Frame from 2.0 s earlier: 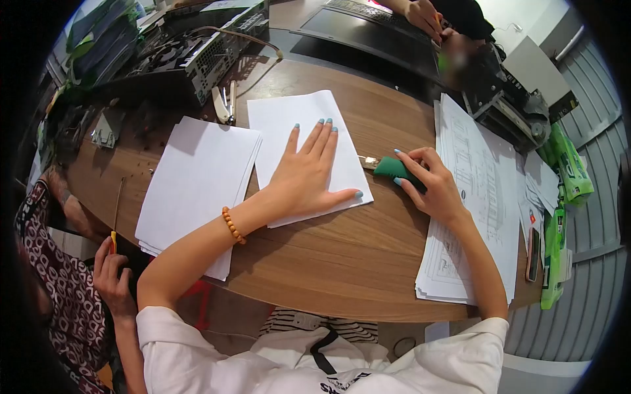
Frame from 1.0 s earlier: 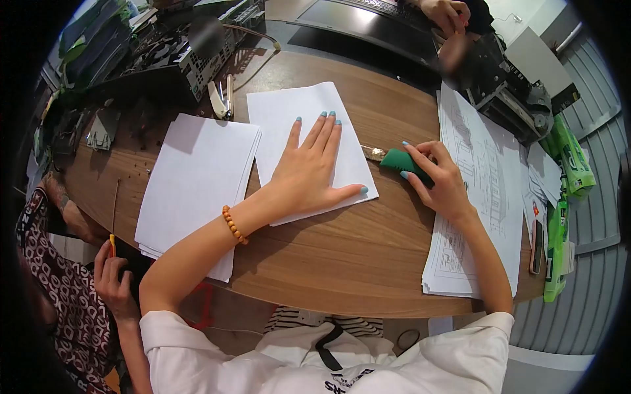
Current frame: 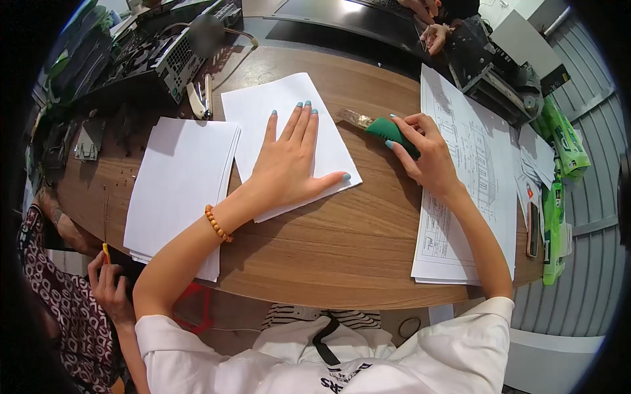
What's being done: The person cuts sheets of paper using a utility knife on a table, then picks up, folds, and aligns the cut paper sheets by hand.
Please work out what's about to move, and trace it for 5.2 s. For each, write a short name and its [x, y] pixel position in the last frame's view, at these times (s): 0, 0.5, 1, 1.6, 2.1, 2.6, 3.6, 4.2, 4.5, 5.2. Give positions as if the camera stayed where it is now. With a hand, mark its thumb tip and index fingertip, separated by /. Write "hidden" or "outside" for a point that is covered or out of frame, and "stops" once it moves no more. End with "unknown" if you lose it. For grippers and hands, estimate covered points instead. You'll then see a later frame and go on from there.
green utility knife: [385, 130] [403, 145] [427, 183] [410, 197] [410, 197] [404, 184] [378, 147] [376, 143] [379, 140] [374, 134]
small folded white paper: [286, 141] [296, 144] stops
left hand: [339, 175]/[310, 113] [337, 205]/[334, 130] [314, 184]/[335, 141] [312, 184]/[334, 141] [312, 185]/[334, 141] [330, 200]/[336, 141] unknown
right hand: [399, 144]/[396, 117] [413, 162]/[416, 135] [440, 196]/[429, 174] [427, 211]/[413, 186] [428, 211]/[414, 187] [420, 200]/[410, 174] [388, 163]/[392, 139] [387, 157]/[388, 134] [388, 154]/[388, 131] [384, 147]/[386, 125]

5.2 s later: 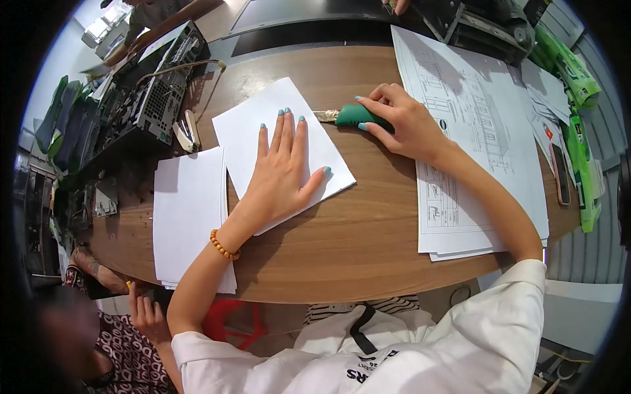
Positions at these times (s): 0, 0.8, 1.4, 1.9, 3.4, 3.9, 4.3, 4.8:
green utility knife: [352, 116] [336, 108] [342, 112] [348, 113] [367, 86] [354, 97] stops
left hand: [320, 168]/[298, 121] [321, 169]/[295, 121] [306, 126]/[288, 95] [308, 129]/[293, 93] [310, 131]/[290, 94] [322, 135]/[279, 88] [320, 134]/[279, 91] [317, 134]/[281, 94]
right hand: [365, 126]/[362, 103] [355, 119]/[350, 95] [358, 125]/[356, 104] [363, 124]/[362, 105] [376, 101]/[373, 81] [370, 110]/[369, 89] stops

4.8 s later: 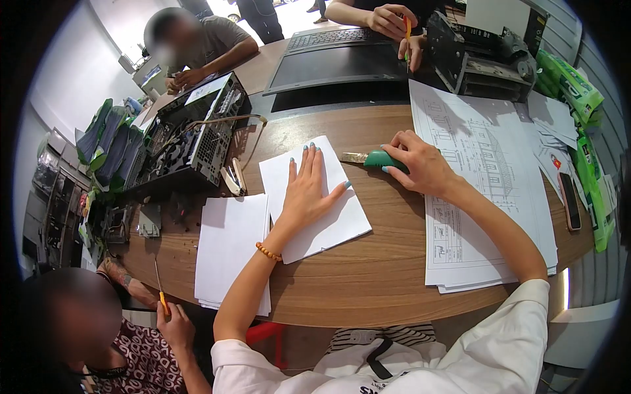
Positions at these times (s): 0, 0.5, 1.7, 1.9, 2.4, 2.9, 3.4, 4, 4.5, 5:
green utility knife: [378, 159] [377, 158] [355, 151] [357, 147] [353, 145] [348, 141] [350, 137] [373, 127] stops
small folded white paper: [314, 196] [314, 196] [314, 196] [314, 196] [314, 196] [314, 196] [314, 196] [311, 199] [299, 143] [164, 249]
right hand: [389, 170]/[388, 151] [389, 169]/[388, 152] [367, 156]/[361, 140] [368, 154]/[365, 139] [365, 151]/[360, 135] [361, 146]/[356, 131] [360, 140]/[355, 125] [342, 166]/[349, 166] [326, 134]/[316, 114] [186, 258]/[179, 232]

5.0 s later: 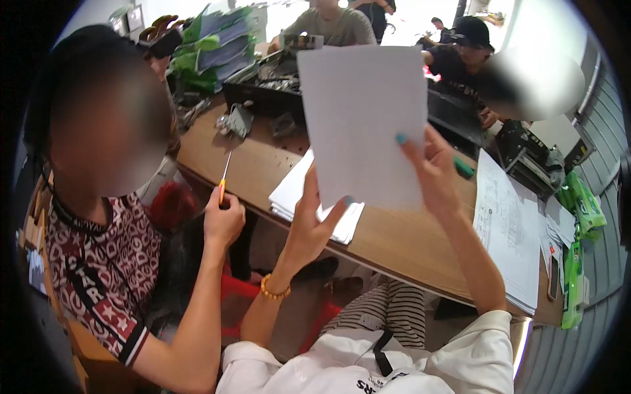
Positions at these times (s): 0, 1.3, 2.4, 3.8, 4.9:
small folded white paper: [365, 126] [323, 186] stops
left hand: [339, 196]/[316, 158] [327, 221]/[318, 200] [345, 238]/[335, 206] [407, 258]/[394, 215] [392, 252]/[384, 221]
right hand: [401, 139]/[395, 124] [342, 160]/[348, 145] [550, 293]/[557, 287] [546, 290]/[566, 284] [556, 278]/[565, 268]

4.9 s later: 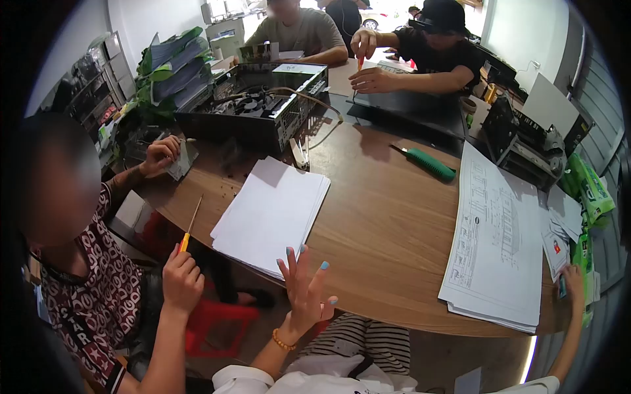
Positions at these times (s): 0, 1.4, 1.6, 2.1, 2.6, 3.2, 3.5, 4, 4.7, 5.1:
large sheet with technical drawing: [495, 241] [468, 331] [474, 322] [464, 274] [401, 269] [415, 296] [413, 298] [407, 306] [399, 303] [399, 297]
left hand: [335, 295]/[322, 262] [435, 257]/[436, 260] [461, 243]/[462, 256] [408, 245]/[419, 233] [330, 240]/[338, 227] [338, 262]/[354, 242] [350, 261]/[359, 244] [343, 254]/[350, 247] [327, 259]/[338, 260] [315, 245]/[313, 230]
right hand: [563, 278]/[573, 266] outside outside [518, 249]/[522, 246] [421, 219]/[423, 212] [399, 231]/[393, 225] [383, 239]/[384, 233] [377, 251]/[382, 240] [441, 270]/[443, 264] [434, 261]/[433, 255]

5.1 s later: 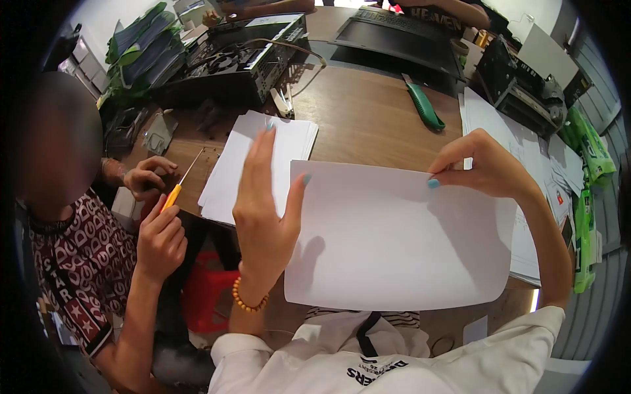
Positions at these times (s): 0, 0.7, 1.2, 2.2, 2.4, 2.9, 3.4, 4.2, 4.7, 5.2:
large sheet with technical drawing: [399, 238] [389, 220] [396, 221] [399, 132] [400, 126] [396, 123] [417, 153] [423, 150] [429, 151] [387, 156]
left hand: [293, 165]/[290, 150] [340, 157]/[352, 138] [342, 154]/[352, 142] [305, 122]/[306, 103] [312, 121]/[310, 103] [322, 89]/[328, 72] [411, 97]/[423, 85] [395, 101]/[389, 96] [413, 91]/[402, 79] [355, 121]/[353, 133]
right hand: [435, 183]/[433, 178] [390, 147]/[384, 143] [391, 144]/[385, 140] [466, 148]/[453, 126] [462, 139]/[459, 123] [500, 123]/[533, 102] [448, 109]/[444, 97] [433, 105]/[437, 97] [488, 78]/[485, 72] [383, 185]/[391, 146]

